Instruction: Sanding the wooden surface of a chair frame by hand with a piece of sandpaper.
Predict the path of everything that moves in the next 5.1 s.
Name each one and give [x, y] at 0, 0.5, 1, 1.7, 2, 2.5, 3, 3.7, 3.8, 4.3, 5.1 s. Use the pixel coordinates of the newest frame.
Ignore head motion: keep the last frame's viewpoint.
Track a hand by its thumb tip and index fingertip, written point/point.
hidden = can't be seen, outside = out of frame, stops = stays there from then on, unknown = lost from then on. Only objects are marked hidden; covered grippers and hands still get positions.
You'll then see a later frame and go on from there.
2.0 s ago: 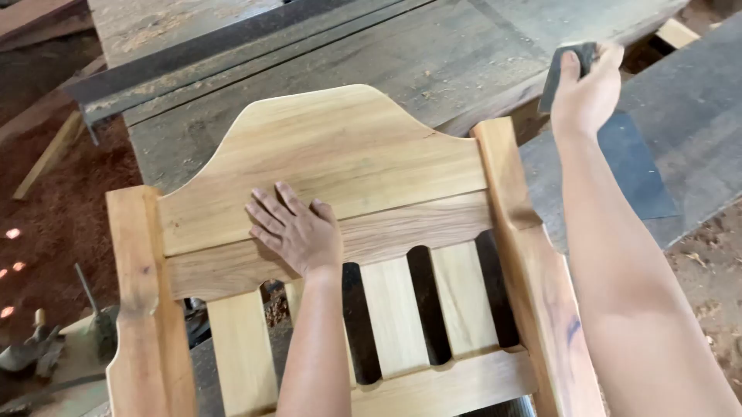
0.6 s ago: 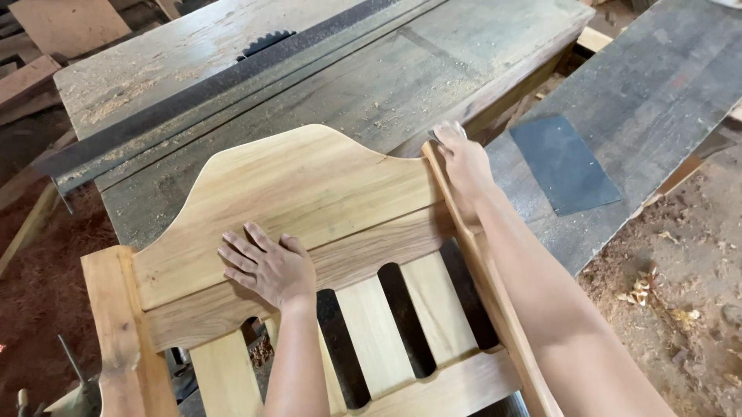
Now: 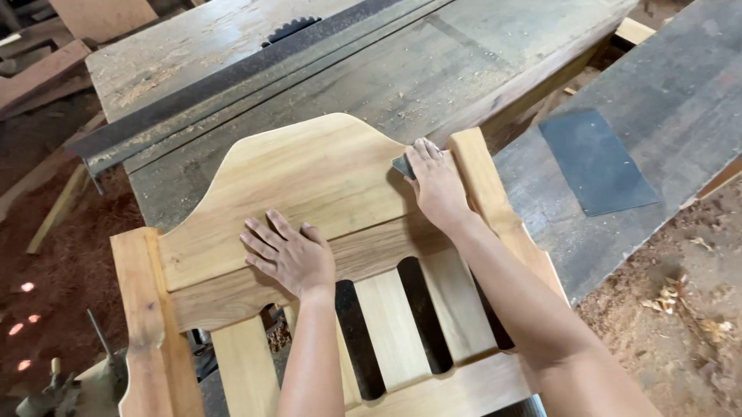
small folded dark sandpaper: [407, 166] [402, 133] [405, 143] [405, 164] [433, 126] [402, 148] [362, 137] [340, 109] [356, 123] [341, 112] [329, 109]
right hand: [410, 176]/[405, 151] [398, 132]/[397, 127] [391, 157]/[397, 139] [402, 177]/[401, 170] [428, 135]/[430, 131] [404, 162]/[390, 146] [359, 149]/[360, 123] [343, 118]/[340, 107] [360, 131]/[354, 114] [347, 118]/[338, 104] [338, 118]/[327, 103]

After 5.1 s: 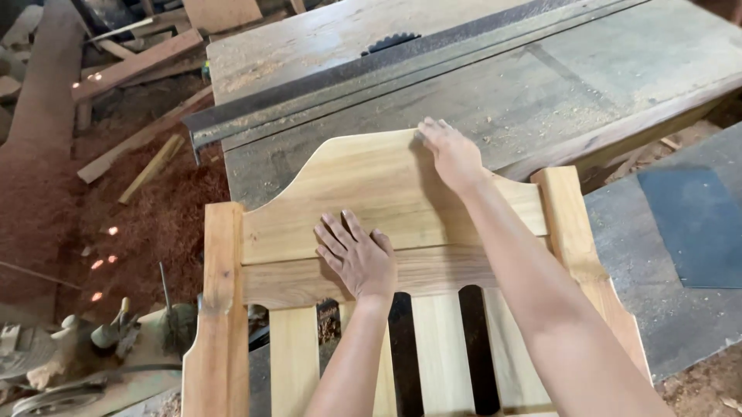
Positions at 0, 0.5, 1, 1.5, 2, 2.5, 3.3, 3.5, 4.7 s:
small folded dark sandpaper: [422, 132] [439, 143] [456, 149] [468, 161] [466, 156] [432, 134] [492, 179] [498, 185] hidden
wooden chair frame with slatted back: [403, 332] [405, 335] [405, 335] [405, 334] [403, 334] [405, 336] [402, 340] [401, 340] [356, 351]
left hand: [375, 231]/[343, 211] [377, 232]/[345, 213] [376, 233]/[344, 215] [374, 231]/[342, 214] [373, 232]/[342, 214] [372, 234]/[339, 216] [374, 237]/[342, 218] [374, 238]/[341, 219] [230, 349]/[205, 315]
right hand: [429, 141]/[421, 126] [443, 152]/[439, 132] [461, 158]/[454, 143] [474, 168]/[468, 155] [473, 165]/[467, 162] [437, 143]/[435, 128] [498, 182]/[498, 188] [502, 185]/[495, 185] unknown

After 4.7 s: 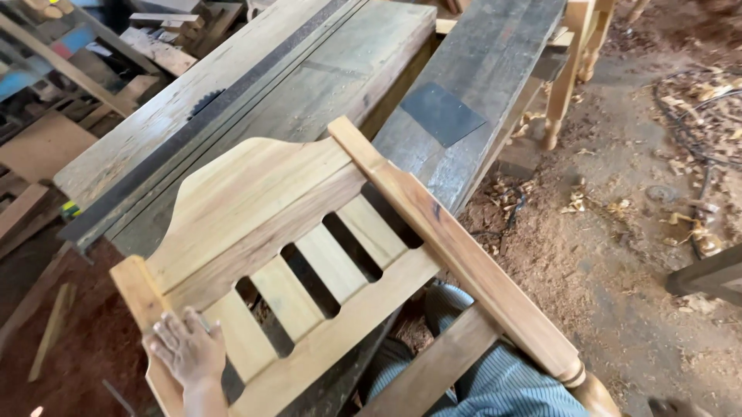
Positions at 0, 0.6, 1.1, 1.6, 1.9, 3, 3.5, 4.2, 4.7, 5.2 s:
small folded dark sandpaper: hidden hidden hidden [634, 385] [638, 383] hidden hidden hidden [545, 273] [547, 271]
wooden chair frame with slatted back: [311, 280] [331, 259] [329, 254] [328, 249] [331, 247] [335, 261] [332, 262] [331, 259] [333, 255] [334, 252]
left hand: [215, 320]/[183, 304] [227, 355]/[177, 366] [238, 371]/[190, 377] [249, 386]/[202, 390] [252, 387]/[205, 391] unknown

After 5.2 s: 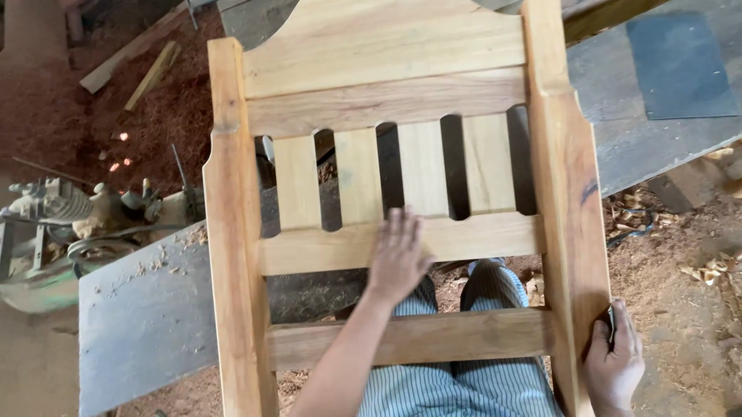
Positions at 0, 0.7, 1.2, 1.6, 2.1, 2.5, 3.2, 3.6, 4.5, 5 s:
small folded dark sandpaper: [611, 324] [488, 231] [339, 240] [490, 233] [316, 241] [459, 235] [488, 235] [286, 241] [294, 246] [459, 223]
left hand: [435, 251]/[415, 212] [426, 267]/[408, 229] [332, 268]/[301, 249] [226, 243]/[188, 239] [230, 243]/[200, 237] [227, 244]/[197, 240] [229, 248]/[200, 241] [226, 249]/[201, 242] [224, 253]/[202, 244] [222, 255]/[196, 248]
right hand: [600, 322]/[615, 307] [485, 254]/[475, 234] [350, 264]/[333, 238] [461, 249]/[470, 226] [320, 269]/[311, 237] [432, 260]/[445, 229] [452, 262]/[469, 218] [272, 285]/[277, 242] [285, 297]/[292, 247] [410, 256]/[450, 212]

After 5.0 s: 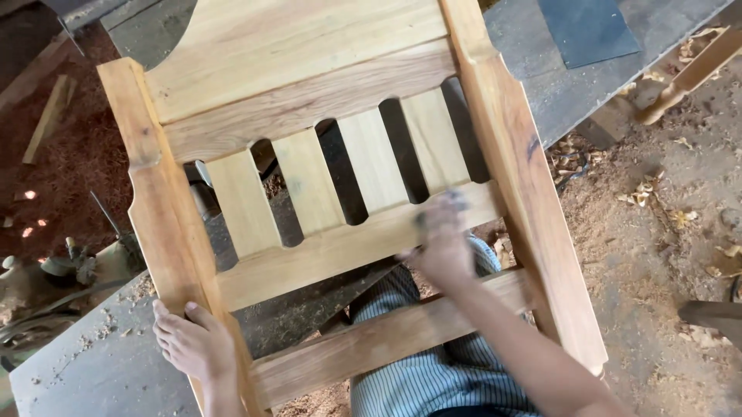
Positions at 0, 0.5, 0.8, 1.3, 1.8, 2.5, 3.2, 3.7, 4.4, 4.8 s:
small folded dark sandpaper: [439, 211] [419, 216] [421, 220] [281, 257] [268, 260] [446, 218] [369, 242] [350, 246] [205, 354] [206, 338]
wooden chair frame with slatted back: [342, 171] [340, 173] [343, 173] [349, 176] [350, 171] [355, 173] [359, 169] [362, 182] [356, 174] [354, 172]
left hand: [190, 304]/[155, 305] [186, 302]/[153, 297] [190, 303]/[157, 303] [163, 290]/[178, 295] [164, 281]/[188, 285] [167, 281]/[194, 290] [196, 323]/[217, 340] [235, 288]/[192, 263] [206, 355]/[210, 350] [201, 345]/[215, 333]
right hand: [398, 255]/[427, 202] [399, 266]/[405, 218] [389, 274]/[412, 215] [282, 316]/[269, 262] [269, 329]/[258, 268] [418, 265]/[430, 210] [366, 295]/[357, 250] [353, 276]/[338, 259] [297, 235]/[295, 197] [301, 232]/[294, 200]

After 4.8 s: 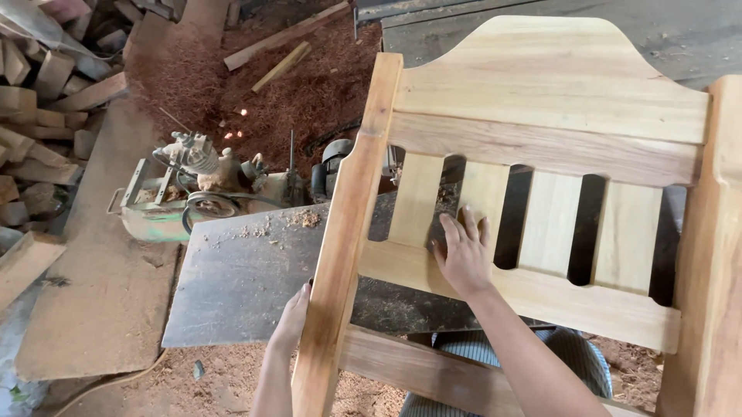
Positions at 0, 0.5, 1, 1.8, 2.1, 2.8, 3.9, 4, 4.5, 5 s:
left hand: [306, 287]/[315, 285] [342, 188]/[333, 195] [321, 265]/[319, 262] [328, 243]/[323, 244] [314, 287]/[312, 287] [323, 261]/[319, 265] [313, 276]/[315, 273] [320, 270]/[316, 268] [337, 191]/[338, 195] [320, 234]/[321, 240]

